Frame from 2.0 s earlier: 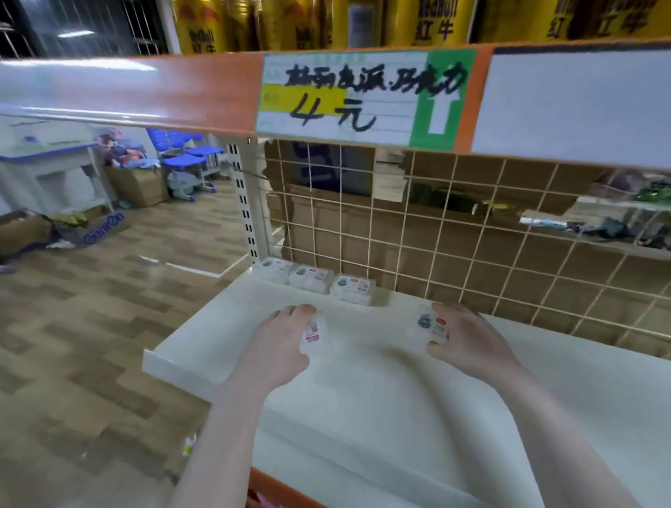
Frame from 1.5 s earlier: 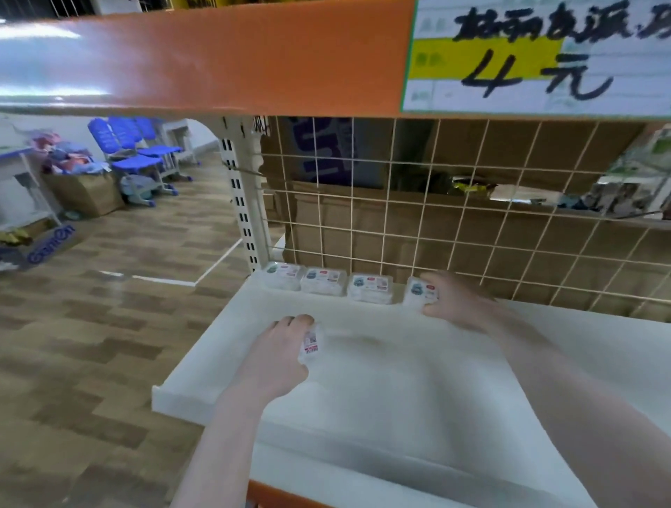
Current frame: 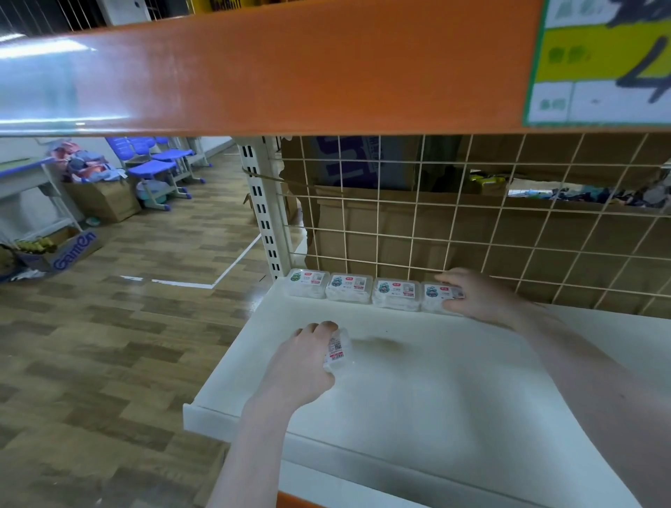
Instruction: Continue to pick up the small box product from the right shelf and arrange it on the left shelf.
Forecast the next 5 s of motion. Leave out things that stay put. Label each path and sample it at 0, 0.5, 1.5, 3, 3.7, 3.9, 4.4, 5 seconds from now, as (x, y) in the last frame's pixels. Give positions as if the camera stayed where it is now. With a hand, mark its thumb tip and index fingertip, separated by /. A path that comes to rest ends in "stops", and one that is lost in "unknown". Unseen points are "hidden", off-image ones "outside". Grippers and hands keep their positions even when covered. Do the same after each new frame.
small clear plastic box with label: (335, 349) (366, 348) (532, 302) (495, 304) (491, 303) (501, 305) stops
left hand: (325, 364)/(336, 322) (358, 362)/(369, 320) (533, 320)/(542, 282) (495, 320)/(495, 291) (489, 319)/(488, 296) (509, 316)/(507, 280) (543, 393)/(521, 360) outside/(594, 470)
right hand: (441, 299)/(435, 272) (514, 316)/(509, 297) outside outside/(666, 369) outside/(664, 364) outside outside outside

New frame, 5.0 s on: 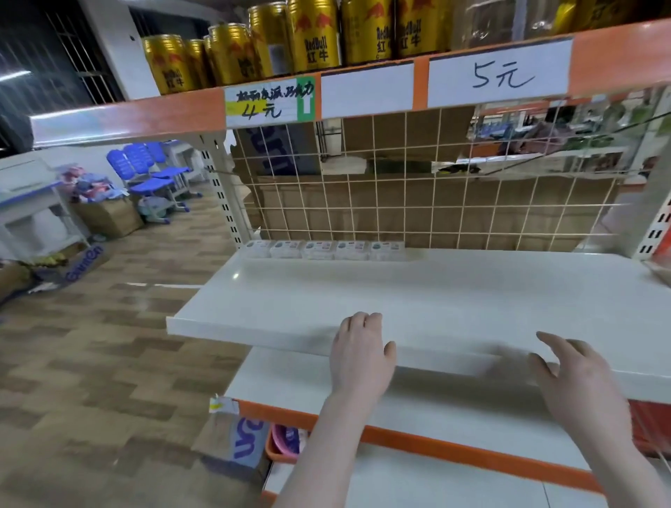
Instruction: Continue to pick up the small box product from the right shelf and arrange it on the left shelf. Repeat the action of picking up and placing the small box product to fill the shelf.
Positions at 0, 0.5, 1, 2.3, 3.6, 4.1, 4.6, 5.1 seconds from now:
small clear plastic box with label: hidden outside outside outside outside outside outside (646, 312)
left hand: (387, 332)/(378, 306) (494, 340)/(477, 306) outside (664, 300)/(639, 277) outside outside outside outside/(645, 289)
right hand: (535, 357)/(540, 335) outside outside outside outside outside outside outside

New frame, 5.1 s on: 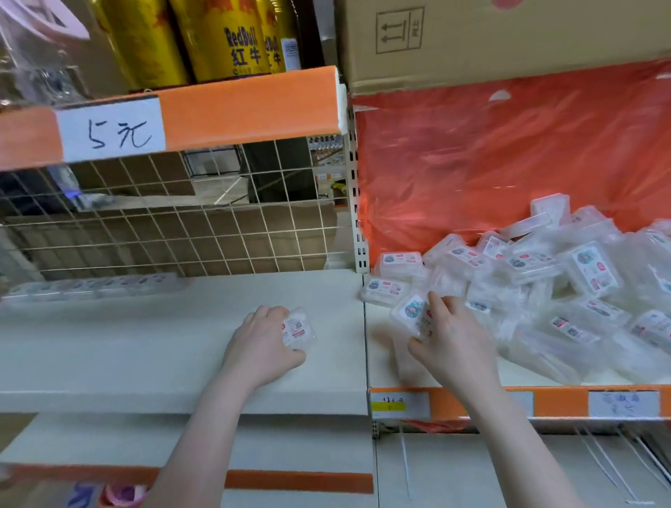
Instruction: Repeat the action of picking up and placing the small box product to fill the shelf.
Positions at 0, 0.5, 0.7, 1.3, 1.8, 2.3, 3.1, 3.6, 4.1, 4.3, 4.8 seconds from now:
small clear plastic box with label: (414, 313) (300, 321) (241, 325) (158, 308) (187, 281) (195, 278) (195, 283) (171, 280) (179, 282) stops
small clear plastic box with label: (297, 330) (180, 349) (111, 363) (19, 359) (41, 340) (56, 332) (56, 326) (24, 331) outside outside (1, 318)
left hand: (298, 345)/(289, 310) (173, 367)/(173, 322) (98, 379)/(101, 330) outside/(5, 334) (25, 352)/(34, 317) (45, 340)/(51, 311) (46, 335)/(54, 307) (12, 341)/(24, 311) outside outside outside/(6, 294)
right hand: (416, 341)/(428, 306) (288, 340)/(295, 297) (219, 344)/(231, 305) (129, 327)/(146, 287) (172, 294)/(178, 277) (183, 287)/(187, 278) (185, 291)/(182, 285) (142, 280)/(144, 265) (69, 307)/(79, 292) (60, 313)/(72, 298) (62, 319)/(75, 304)

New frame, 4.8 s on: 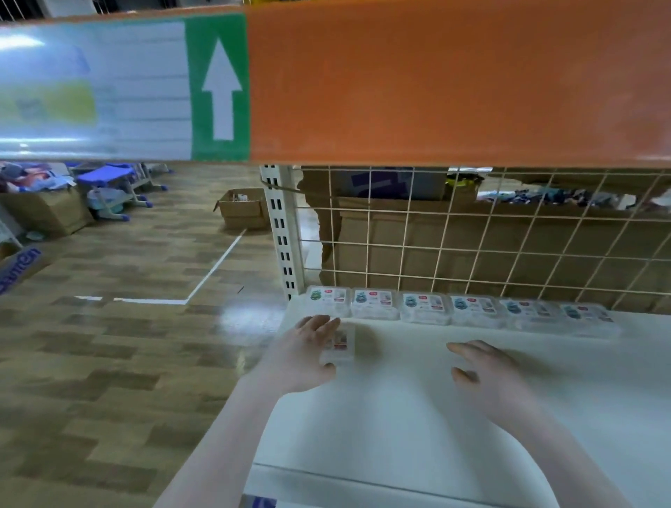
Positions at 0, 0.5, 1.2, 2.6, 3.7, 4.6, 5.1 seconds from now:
small clear plastic box with label: (338, 342) (324, 339) (318, 323) stops
left hand: (335, 355)/(341, 308) (349, 385)/(337, 353) (344, 360)/(333, 314) (365, 403)/(357, 367) outside outside outside
right hand: (452, 361)/(443, 335) (450, 370)/(444, 346) (450, 374)/(444, 353) (529, 413)/(532, 392) outside outside outside

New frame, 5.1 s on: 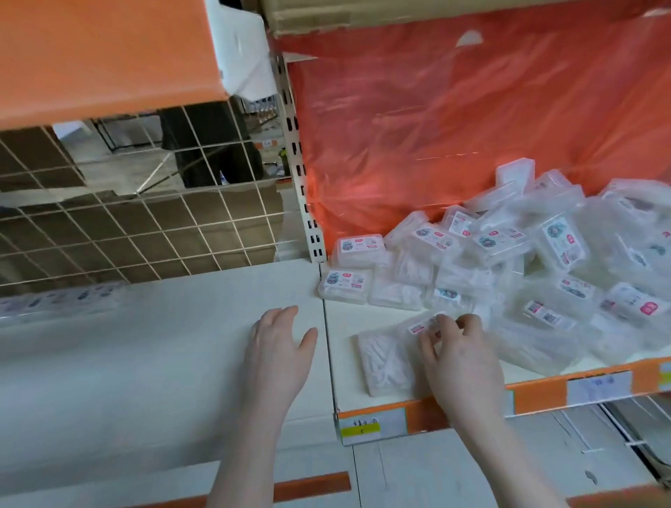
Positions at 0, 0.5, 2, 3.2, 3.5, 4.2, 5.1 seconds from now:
small clear plastic box with label: (425, 330) (415, 322) (435, 308) (406, 302) (350, 303) outside outside
small clear plastic box with label: (345, 284) (345, 284) (351, 285) (284, 346) (224, 364) outside outside
left hand: (308, 323)/(292, 300) (304, 327)/(290, 305) (356, 300)/(350, 270) (297, 353)/(281, 310) (237, 377)/(216, 332) outside outside
right hand: (424, 337)/(437, 335) (401, 316)/(439, 307) (432, 331)/(454, 281) (408, 327)/(408, 275) (355, 325)/(349, 271) (0, 458)/(1, 385) outside

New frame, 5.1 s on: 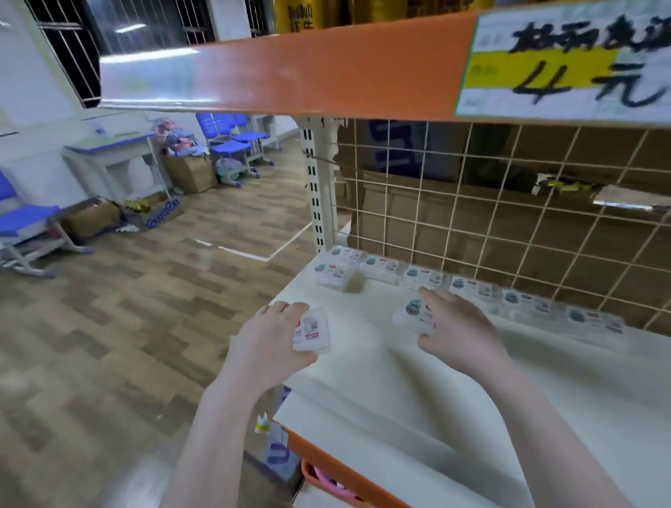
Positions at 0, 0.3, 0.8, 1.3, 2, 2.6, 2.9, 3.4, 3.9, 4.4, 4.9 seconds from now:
small clear plastic box with label: (416, 313) (375, 286) (354, 280) (358, 280) stops
small clear plastic box with label: (310, 331) (291, 312) (278, 297) (281, 292) (288, 288) (327, 286) (374, 287) (421, 296) (420, 297) (418, 296) (413, 295)
left hand: (317, 342)/(311, 292) (298, 324)/(295, 278) (284, 308)/(287, 270) (287, 303)/(293, 266) (293, 298)/(299, 262) (330, 298)/(340, 262) (374, 297)/(384, 267) (422, 312)/(436, 276) (422, 306)/(428, 283) (423, 306)/(429, 285) (423, 363)/(421, 338)
right hand: (419, 327)/(417, 279) (383, 298)/(378, 257) (362, 291)/(359, 256) (363, 291)/(360, 264) (362, 286)/(366, 267) (428, 303)/(434, 289) (466, 322)/(469, 308) (496, 339)/(499, 323) (499, 341)/(501, 322) (505, 348)/(506, 330) (550, 390)/(549, 372)

